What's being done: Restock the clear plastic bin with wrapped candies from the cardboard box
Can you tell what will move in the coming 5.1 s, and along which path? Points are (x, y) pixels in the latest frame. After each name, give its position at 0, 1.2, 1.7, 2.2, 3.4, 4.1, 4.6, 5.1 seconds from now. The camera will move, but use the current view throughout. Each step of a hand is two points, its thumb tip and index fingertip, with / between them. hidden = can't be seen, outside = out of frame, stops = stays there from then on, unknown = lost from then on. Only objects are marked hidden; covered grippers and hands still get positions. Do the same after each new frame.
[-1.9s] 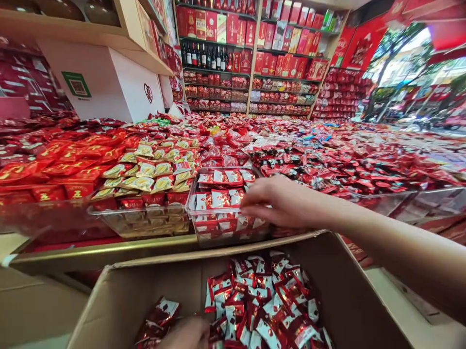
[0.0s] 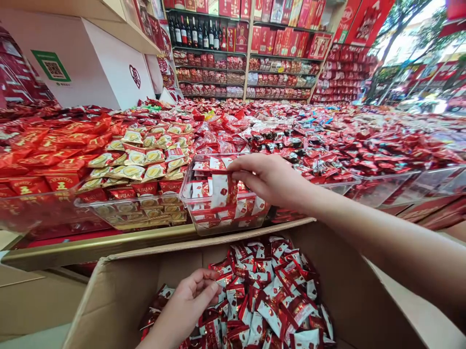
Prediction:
red and white wrapped candy: (223, 189) (211, 192) (211, 195) (215, 195) hidden hidden hidden hidden
left hand: (220, 281)/(220, 278) (219, 288)/(220, 287) (219, 287)/(221, 287) (219, 287)/(221, 287) (200, 256)/(202, 249) (206, 258)/(209, 253) (208, 259)/(211, 253) (210, 263)/(213, 257)
right hand: (238, 175)/(227, 174) (210, 191)/(206, 193) (210, 193)/(210, 195) (216, 192)/(217, 194) (212, 199)/(211, 198) (210, 203)/(206, 200) (208, 201)/(201, 199) (206, 206)/(200, 204)

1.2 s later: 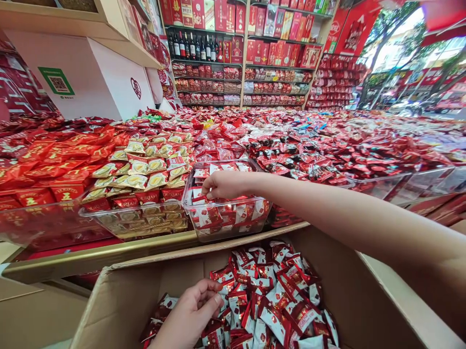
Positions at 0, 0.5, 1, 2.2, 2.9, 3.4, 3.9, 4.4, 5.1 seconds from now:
left hand: (222, 295)/(223, 295) (222, 294)/(224, 294) (222, 294)/(224, 294) (202, 263)/(204, 256) (209, 265)/(212, 259) (211, 265)/(213, 260) (212, 269)/(215, 263) (211, 269)/(214, 263) (215, 283)/(219, 279)
right hand: (211, 198)/(207, 199) (211, 200)/(211, 201) (217, 199)/(218, 200) (213, 206)/(212, 205) (211, 209)/(207, 206) (210, 208)/(202, 206) (208, 213)/(202, 211) (207, 218)/(205, 216) (203, 219)/(207, 214)

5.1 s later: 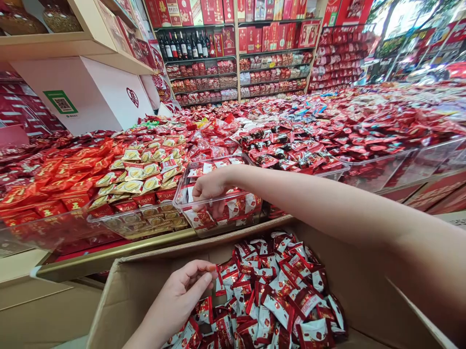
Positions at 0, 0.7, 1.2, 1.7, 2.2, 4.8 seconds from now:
red and white wrapped candy: hidden hidden (211, 294) (212, 303) (215, 287) (187, 195)
left hand: (211, 275)/(216, 271) (195, 297)/(196, 293) (238, 310)/(227, 262) (210, 282)/(207, 262) (204, 277)/(204, 260) unknown
right hand: (193, 217)/(199, 212) (206, 225)/(207, 225) (217, 292)/(222, 294) (224, 286)/(216, 287) (219, 277)/(228, 285) (193, 198)/(195, 197)

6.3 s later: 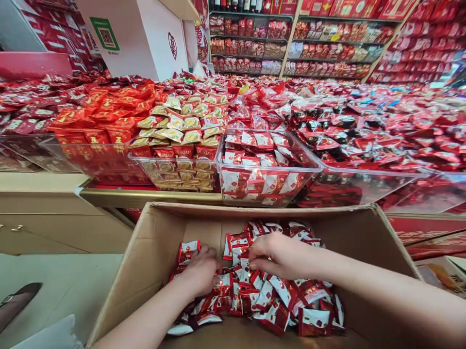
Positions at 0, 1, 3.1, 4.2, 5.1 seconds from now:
red and white wrapped candy: hidden (228, 243) (265, 223) (247, 152) (244, 155)
left hand: (219, 279)/(223, 274) (232, 244)/(226, 234) unknown
right hand: (256, 267)/(254, 271) (233, 251)/(237, 240) (284, 216)/(275, 217) (257, 151)/(253, 149) (261, 165)/(253, 168)

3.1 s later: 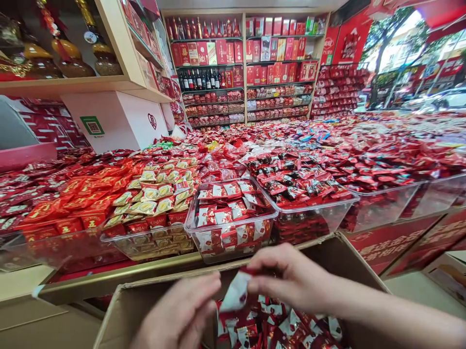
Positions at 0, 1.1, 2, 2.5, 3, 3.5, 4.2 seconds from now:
red and white wrapped candy: (235, 295) (218, 214) (216, 216) (221, 217) (224, 216) (224, 219) hidden
right hand: (249, 283)/(246, 282) (225, 211)/(222, 209) (232, 223)/(227, 225) (233, 223)/(226, 225) (244, 217)/(231, 220) (238, 217)/(230, 218) (240, 322)/(237, 313)

